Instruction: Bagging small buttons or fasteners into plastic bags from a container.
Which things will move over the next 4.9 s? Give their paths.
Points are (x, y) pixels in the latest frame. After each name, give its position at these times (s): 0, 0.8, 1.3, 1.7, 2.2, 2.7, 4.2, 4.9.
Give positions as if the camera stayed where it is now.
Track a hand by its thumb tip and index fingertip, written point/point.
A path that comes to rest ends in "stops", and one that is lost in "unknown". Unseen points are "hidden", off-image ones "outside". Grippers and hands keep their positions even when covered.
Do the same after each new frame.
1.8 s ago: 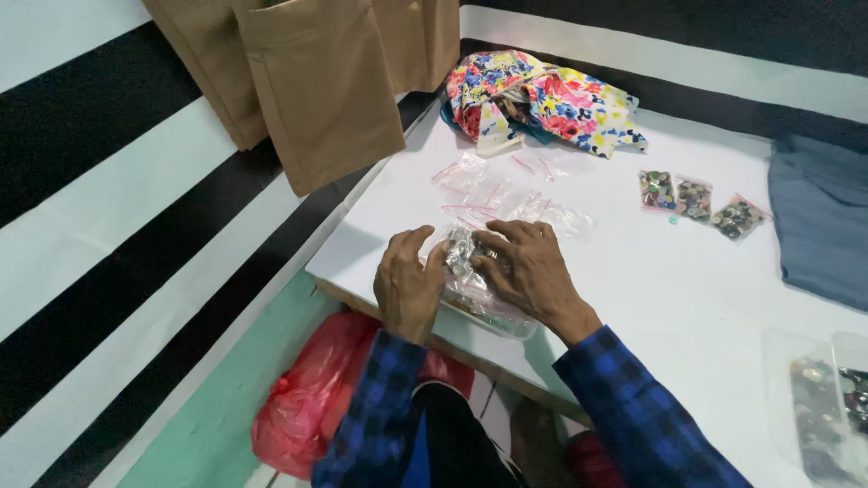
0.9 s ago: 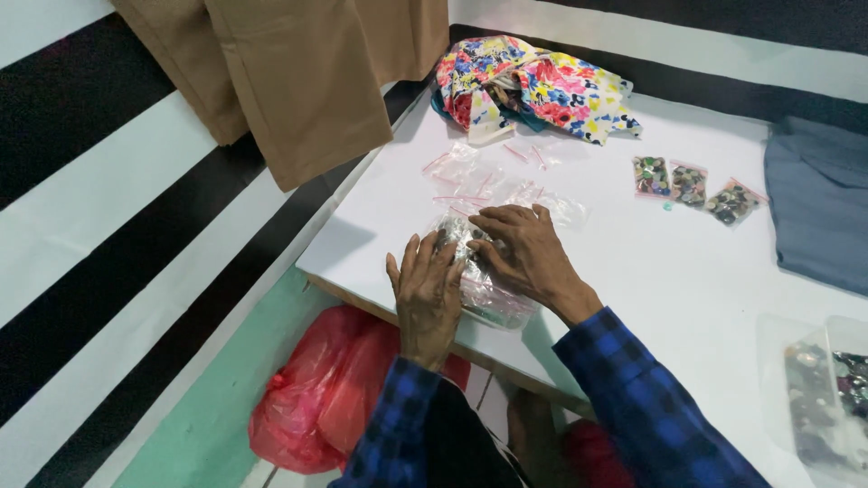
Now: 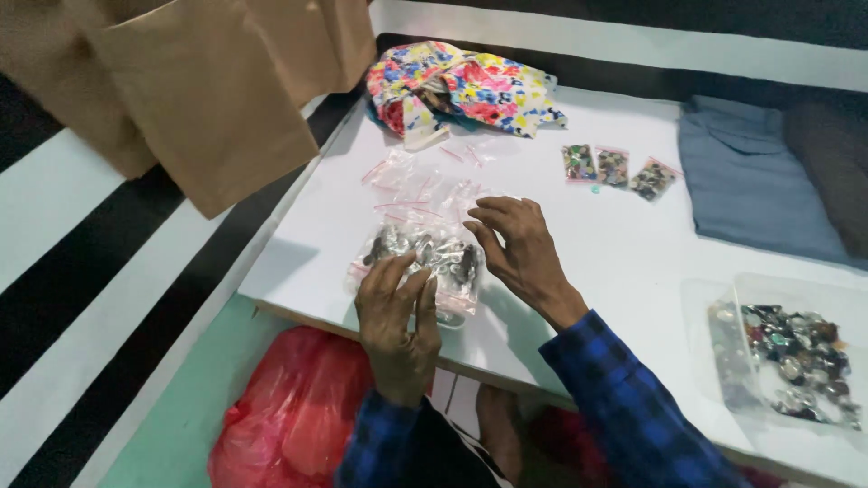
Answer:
left hand: (432, 280)/(430, 271) (770, 352)/(803, 342) (757, 355)/(771, 357) (763, 343)/(782, 339) (761, 339)/(810, 316) (766, 325)/(806, 316) (746, 339)/(793, 320) (737, 347)/(757, 339)
right hand: (467, 225)/(469, 216) (823, 327)/(804, 322) (820, 385)/(798, 358) (857, 351)/(837, 332) (816, 388)/(786, 355) (791, 385)/(768, 364) (842, 359)/(821, 350) (821, 371)/(799, 341)

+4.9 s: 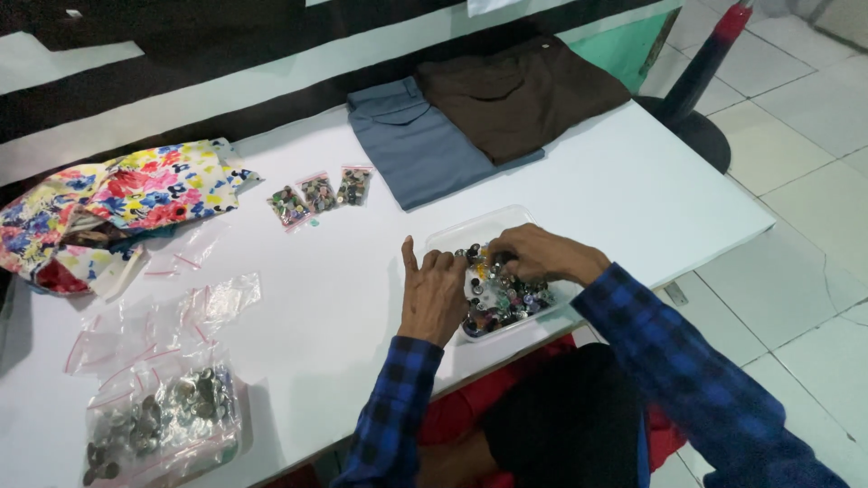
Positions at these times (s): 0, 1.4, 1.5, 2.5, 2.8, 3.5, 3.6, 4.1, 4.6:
left hand: (454, 286)/(461, 273) (445, 268)/(451, 254) (446, 270)/(452, 255) (470, 275)/(467, 268) (442, 269)/(451, 250) (441, 283)/(449, 244) stops
right hand: (501, 269)/(485, 254) (476, 264)/(472, 252) (482, 265)/(480, 258) (475, 260)/(467, 274) (473, 265)/(469, 259) (487, 275)/(479, 264) (487, 285)/(474, 278) (482, 266)/(468, 263) (482, 257)/(469, 258)

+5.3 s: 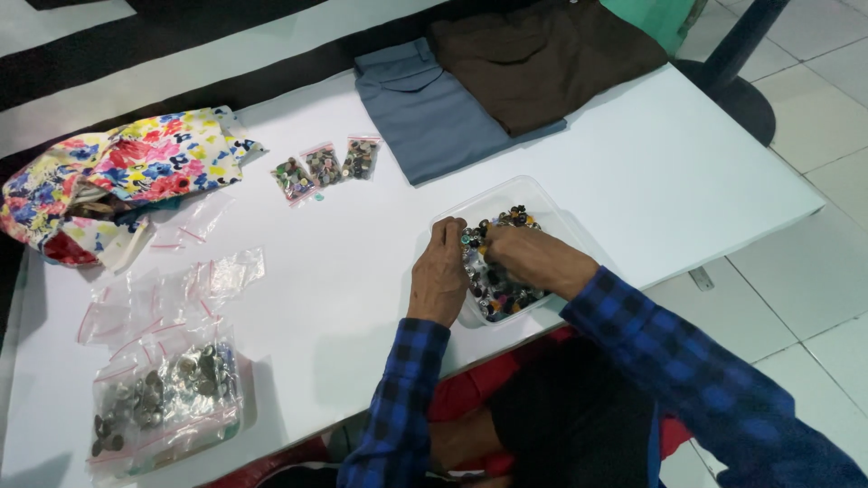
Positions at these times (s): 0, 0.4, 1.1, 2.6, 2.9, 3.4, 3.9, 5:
left hand: (452, 260)/(466, 227) (461, 253)/(471, 232) (477, 252)/(475, 247) (356, 328)/(355, 321) (358, 333)/(359, 326) (360, 333)/(352, 321) (366, 332)/(355, 320) (477, 249)/(483, 239)
right hand: (503, 267)/(497, 259) (488, 246)/(475, 241) (490, 252)/(474, 241) (378, 321)/(370, 314) (375, 326)/(367, 309) (370, 328)/(367, 309) (372, 329)/(368, 307) (505, 253)/(513, 252)

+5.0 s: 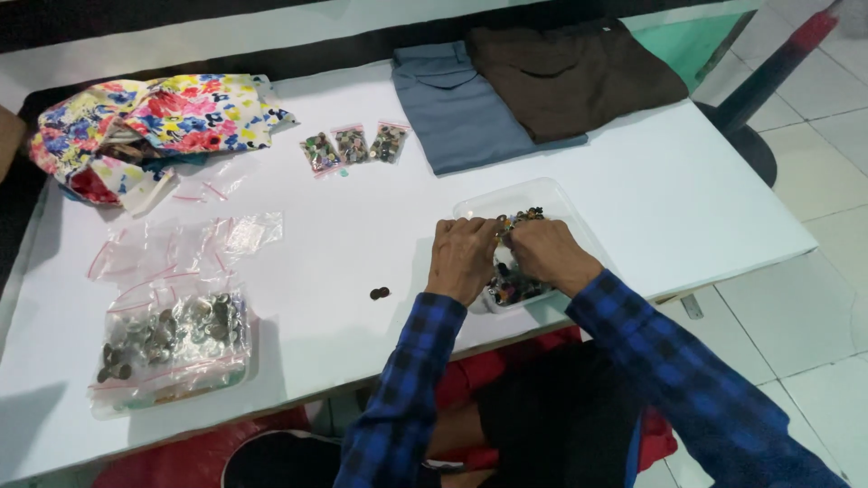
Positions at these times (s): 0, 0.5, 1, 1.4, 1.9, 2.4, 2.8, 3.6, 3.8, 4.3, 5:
dark brown round button: hidden hidden hidden hidden hidden hidden (411, 308) (393, 301) stops
left hand: (493, 239)/(500, 231) (501, 253)/(501, 231) (498, 251)/(500, 243) (501, 251)/(504, 243) (501, 250)/(503, 247) (499, 242)/(500, 243) (386, 315)/(381, 311) (377, 314)/(364, 299) (380, 310)/(370, 299) (381, 312)/(369, 297) (471, 276)/(466, 264)
right hand: (517, 250)/(524, 249) (513, 240)/(503, 237) (511, 240)/(506, 234) (517, 256)/(522, 241) (521, 246)/(507, 239) (510, 248)/(503, 231) (407, 312)/(398, 306) (389, 310)/(388, 294) (392, 306)/(391, 290) (392, 306)/(392, 285) (504, 263)/(495, 256)

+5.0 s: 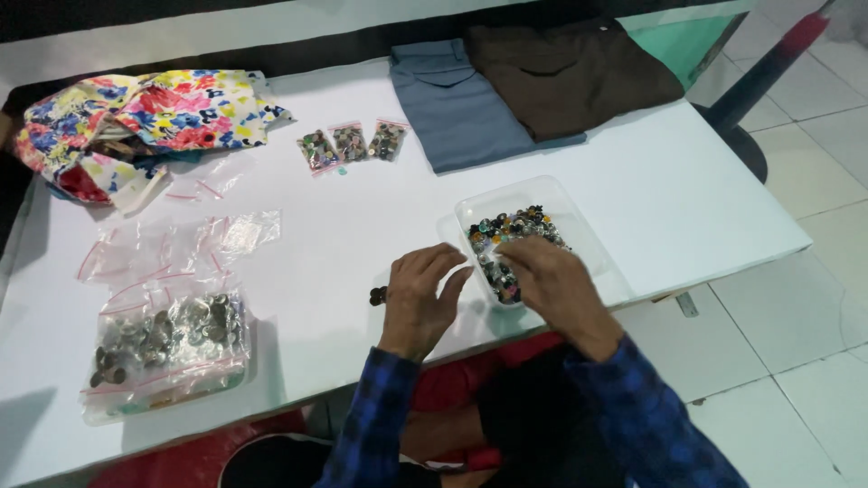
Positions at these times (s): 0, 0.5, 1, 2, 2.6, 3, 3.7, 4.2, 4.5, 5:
left hand: (472, 271)/(466, 259) (488, 242)/(496, 235) (485, 231)/(496, 224) (494, 240)/(501, 225) (492, 248)/(501, 222) (482, 248)/(499, 218) (485, 252)/(499, 228) (504, 246)/(505, 232) (502, 247)/(511, 241) (500, 248)/(507, 241)
right hand: (504, 257)/(496, 250) (529, 238)/(511, 225) (522, 232)/(512, 223) (518, 233)/(504, 230) (528, 252)/(529, 245) (518, 230)/(508, 223) (524, 235)/(516, 236) (520, 240)/(511, 233) (551, 239)/(548, 241) (536, 254)/(541, 253)

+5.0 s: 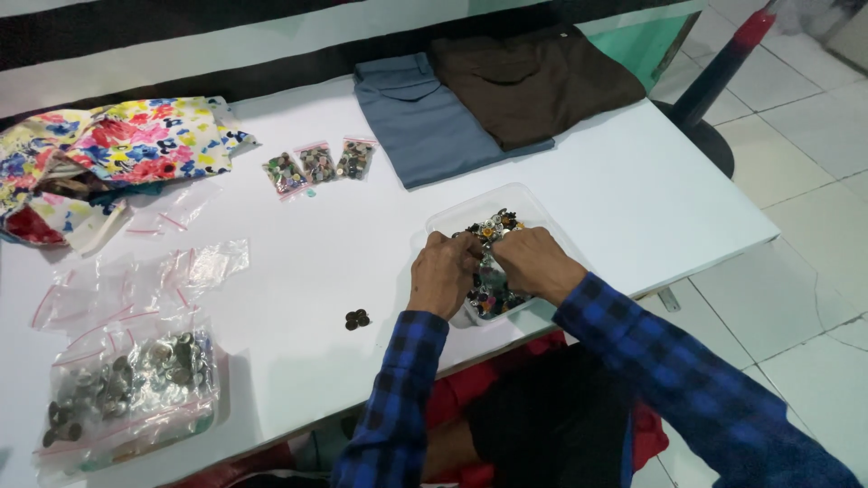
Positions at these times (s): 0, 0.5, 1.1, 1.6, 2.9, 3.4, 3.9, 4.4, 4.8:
small dark button: hidden hidden hidden hidden hidden hidden hidden (406, 307) (351, 346)
small dark button: hidden hidden hidden hidden hidden hidden hidden (414, 303) (363, 339)
left hand: (472, 262)/(479, 254) (469, 264)/(482, 252) (469, 260)/(473, 254) (473, 261)/(476, 253) (472, 262)/(477, 254) (473, 264)/(476, 256) (475, 250)/(480, 241) (409, 310)/(404, 308) (349, 349)/(346, 344)
right hand: (510, 265)/(515, 263) (501, 248)/(489, 247) (493, 236)/(481, 236) (487, 238)/(479, 226) (494, 245)/(490, 252) (487, 255)/(479, 257) (494, 248)/(475, 242) (417, 306)/(409, 302) (367, 337)/(366, 330)

